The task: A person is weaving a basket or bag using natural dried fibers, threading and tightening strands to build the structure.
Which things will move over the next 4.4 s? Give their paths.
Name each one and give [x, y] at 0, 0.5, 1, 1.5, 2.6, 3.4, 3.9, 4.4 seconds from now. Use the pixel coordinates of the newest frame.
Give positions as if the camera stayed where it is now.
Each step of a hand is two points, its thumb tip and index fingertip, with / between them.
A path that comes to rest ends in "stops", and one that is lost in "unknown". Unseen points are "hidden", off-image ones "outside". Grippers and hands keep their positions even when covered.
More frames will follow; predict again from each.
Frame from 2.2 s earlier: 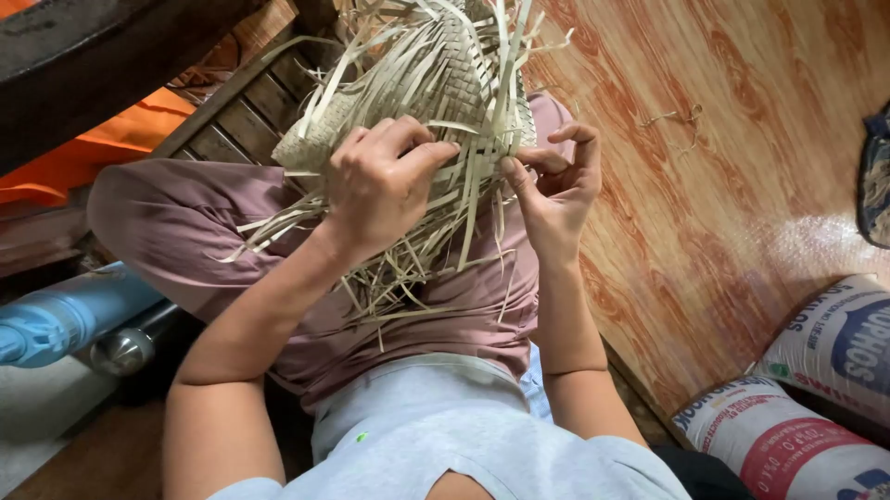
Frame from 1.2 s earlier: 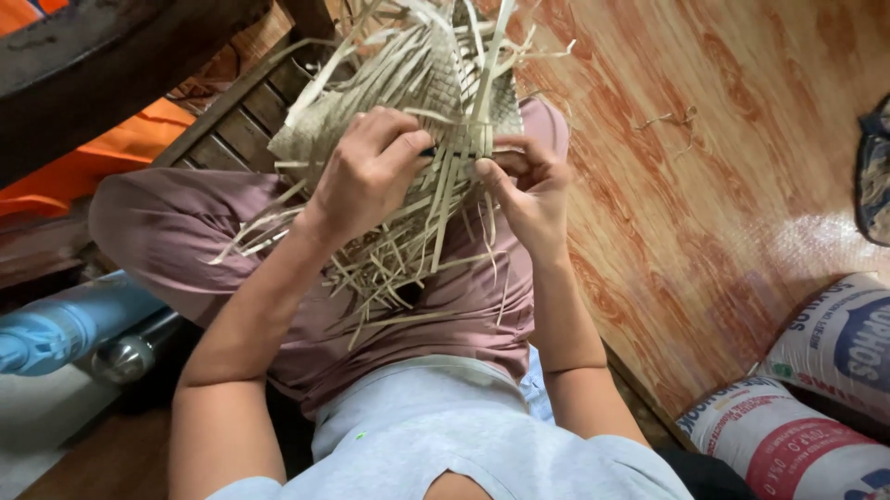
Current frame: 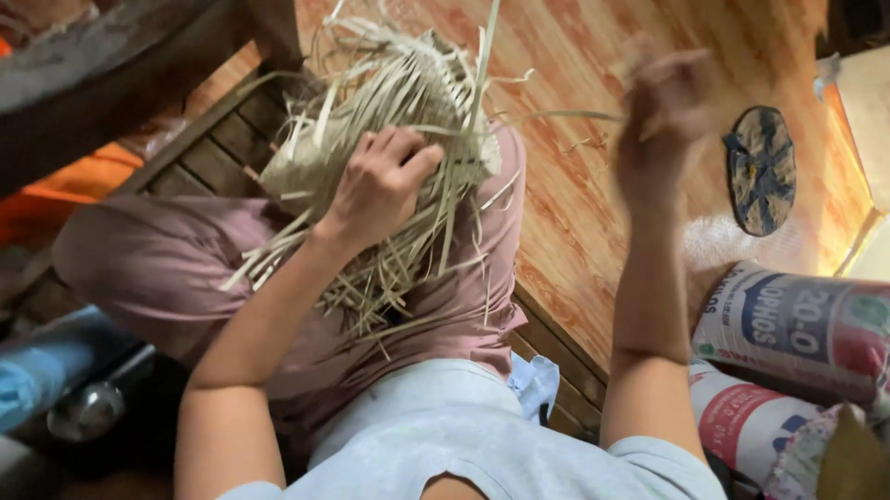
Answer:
small black weaving tool: [445, 170] [445, 159] [444, 157] [441, 157] [391, 153] [383, 152] stops
left hand: [413, 163]/[434, 156] [421, 152]/[439, 154] [418, 154]/[436, 155] [408, 158]/[430, 157] [387, 152]/[428, 151] [392, 149]/[422, 150] [382, 147]/[419, 144] [377, 147]/[420, 146]
right hand: [641, 71]/[629, 96] [497, 172]/[504, 167] [488, 172]/[496, 167] [486, 174]/[495, 169] [474, 165]/[475, 162] [478, 157]/[473, 147] [478, 162]/[469, 157] [479, 150]/[468, 144]

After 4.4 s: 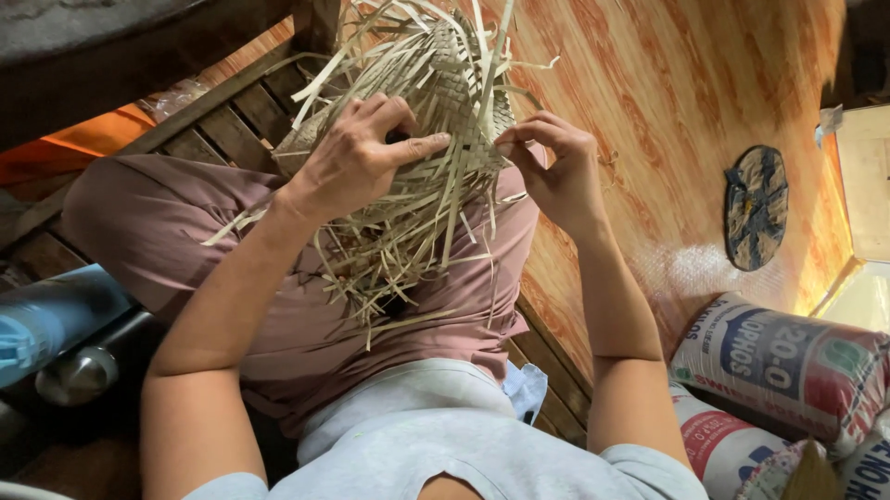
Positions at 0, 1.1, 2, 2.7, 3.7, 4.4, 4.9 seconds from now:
partly woven straw bag: [428, 108] [421, 104] [415, 103] [404, 102] [391, 127] [405, 115] [407, 112]
small black weaving tool: [403, 136] [396, 134] [408, 140] [417, 163] [251, 152] [416, 196] [463, 193]
left hand: [399, 133]/[444, 138] [386, 137]/[441, 133] [393, 148]/[411, 136] [444, 162]/[435, 169] [273, 150]/[229, 145] [441, 177]/[440, 169] [447, 174]/[434, 170]
right hand: [506, 151]/[497, 143] [502, 144]/[510, 144] [490, 140]/[494, 144] [483, 143]/[493, 149] [454, 157]/[472, 133] [457, 167]/[500, 148] [457, 183]/[491, 136]

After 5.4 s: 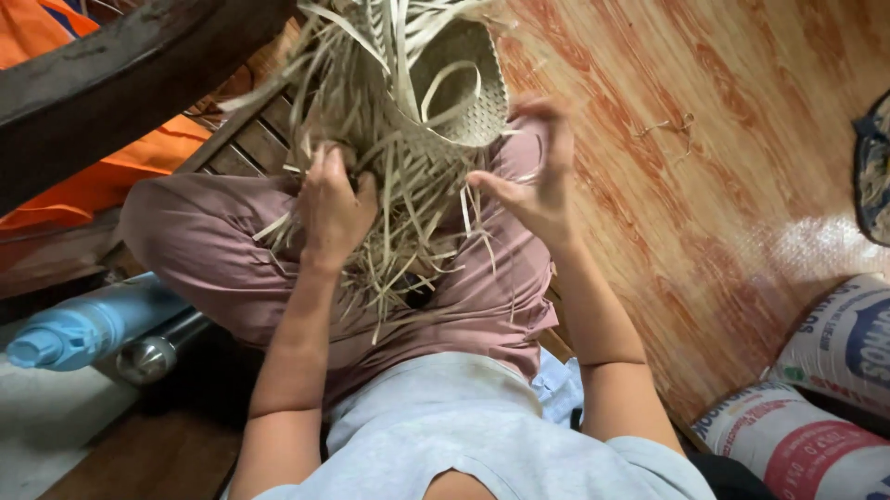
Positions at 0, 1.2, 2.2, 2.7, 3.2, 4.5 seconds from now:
partly woven straw bag: [396, 104] [396, 123] [410, 114] [410, 115] [398, 137] [430, 151]
small black weaving tool: hidden hidden [410, 164] [404, 163] [267, 229] hidden
left hand: [359, 174]/[355, 162] [266, 161]/[247, 150] [408, 165]/[411, 165] [404, 168]/[402, 167] [301, 256]/[291, 254] [457, 115]/[402, 92]
right hand: [466, 168]/[513, 105] [456, 180]/[469, 155] [452, 173]/[462, 161] [459, 175]/[467, 157] [483, 165]/[486, 156] [541, 205]/[547, 192]

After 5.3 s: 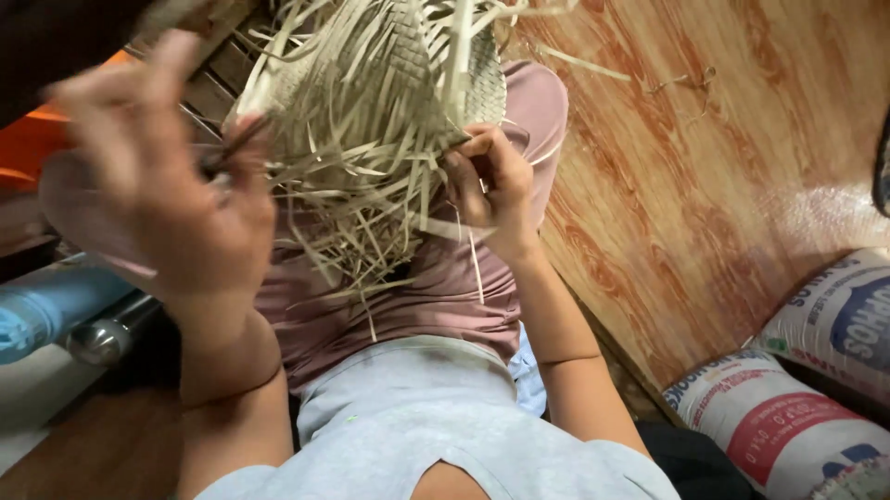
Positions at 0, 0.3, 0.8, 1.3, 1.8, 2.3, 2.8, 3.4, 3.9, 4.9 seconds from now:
partly woven straw bag: [373, 104] [463, 175] [444, 150] [464, 160] [472, 161] [474, 162] [469, 161] [463, 156] [432, 152] [419, 157]
small black weaving tool: [234, 144] [326, 168] [435, 196] [512, 216] [525, 216] [511, 211] [490, 215] [474, 205] [463, 198] [469, 207]
left hand: [265, 103]/[181, 32] [378, 239]/[440, 173] [478, 193]/[509, 176] [479, 208]/[516, 192] [495, 213]/[516, 200] [481, 208]/[507, 191] [485, 208]/[505, 186] [480, 205]/[518, 212] [474, 183]/[506, 186] [469, 202]/[505, 199]
right hand: [448, 162]/[461, 161] [599, 243]/[608, 250] [573, 215]/[578, 207] [572, 207]/[575, 203] [566, 210]/[571, 204] [568, 209]/[571, 204] [563, 211]/[567, 203] [566, 210]/[567, 206] outside/[868, 312] [548, 211]/[547, 210]

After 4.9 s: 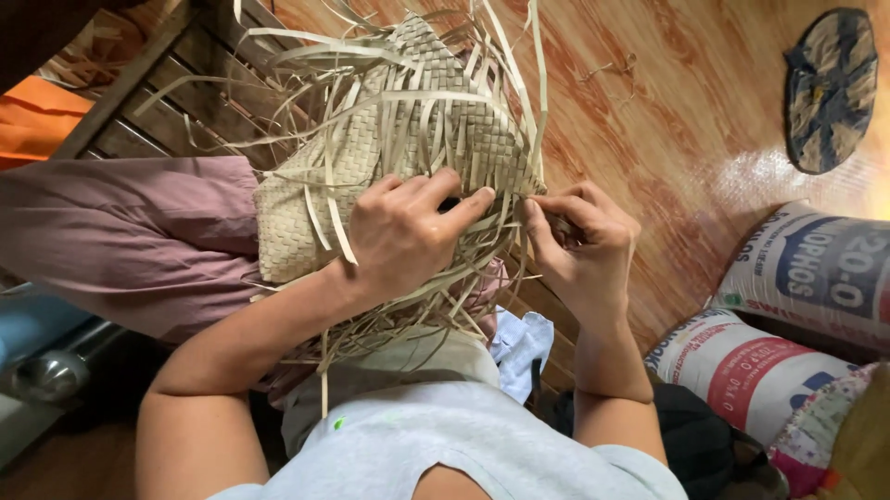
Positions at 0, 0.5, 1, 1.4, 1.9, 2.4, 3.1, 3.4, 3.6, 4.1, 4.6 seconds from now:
partly woven straw bag: [396, 160] [394, 158] [386, 163] [391, 165] [407, 226] [401, 284] [313, 162] [298, 157] [295, 152] [347, 256] [365, 176]
small black weaving tool: [452, 204] [448, 205] [440, 211] [446, 218] [523, 184] [510, 203] [419, 211] [415, 214] [412, 210] [380, 223] [327, 231]
left hand: [451, 199]/[486, 193] [446, 199]/[480, 189] [444, 200]/[469, 190] [419, 215]/[426, 209] [483, 182]/[477, 172] [464, 213]/[464, 208] [379, 213]/[377, 190] [365, 211]/[380, 197] [371, 206]/[382, 199] [366, 206]/[373, 180] [338, 210]/[345, 211]
right hand: [530, 200]/[529, 199] [526, 197]/[522, 201] [527, 192]/[520, 194] [502, 197]/[502, 198] [515, 219]/[516, 203] [502, 217]/[498, 211] [413, 216]/[399, 212] [408, 214]/[395, 219] [395, 225]/[389, 230] [417, 203]/[424, 194] [457, 166]/[479, 159]

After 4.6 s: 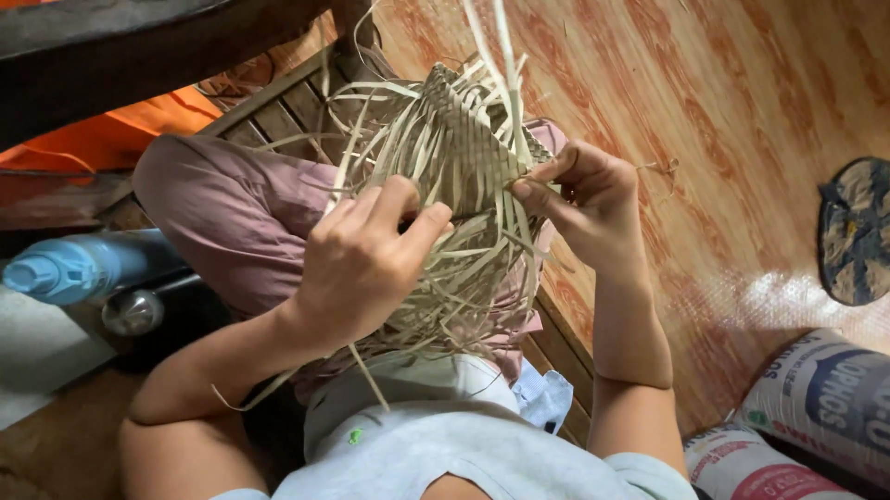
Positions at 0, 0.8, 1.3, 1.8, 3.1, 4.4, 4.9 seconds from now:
partly woven straw bag: [445, 187] [451, 179] [472, 173] [485, 171] [477, 170] [472, 176] [445, 179]
small black weaving tool: [410, 218] [451, 216] [492, 208] [513, 201] [501, 223] [487, 220] [484, 229]
left hand: [423, 203]/[429, 205] [429, 210]/[445, 197] [473, 204]/[483, 210] [498, 196]/[504, 200] [505, 215]/[542, 209] [493, 218]/[518, 210] [440, 215]/[470, 203]
right hand: [521, 192]/[540, 190] [522, 204]/[546, 199] [537, 197]/[558, 190] [576, 187]/[582, 175] [584, 223]/[582, 219] [570, 210]/[571, 205] [533, 218]/[555, 187]

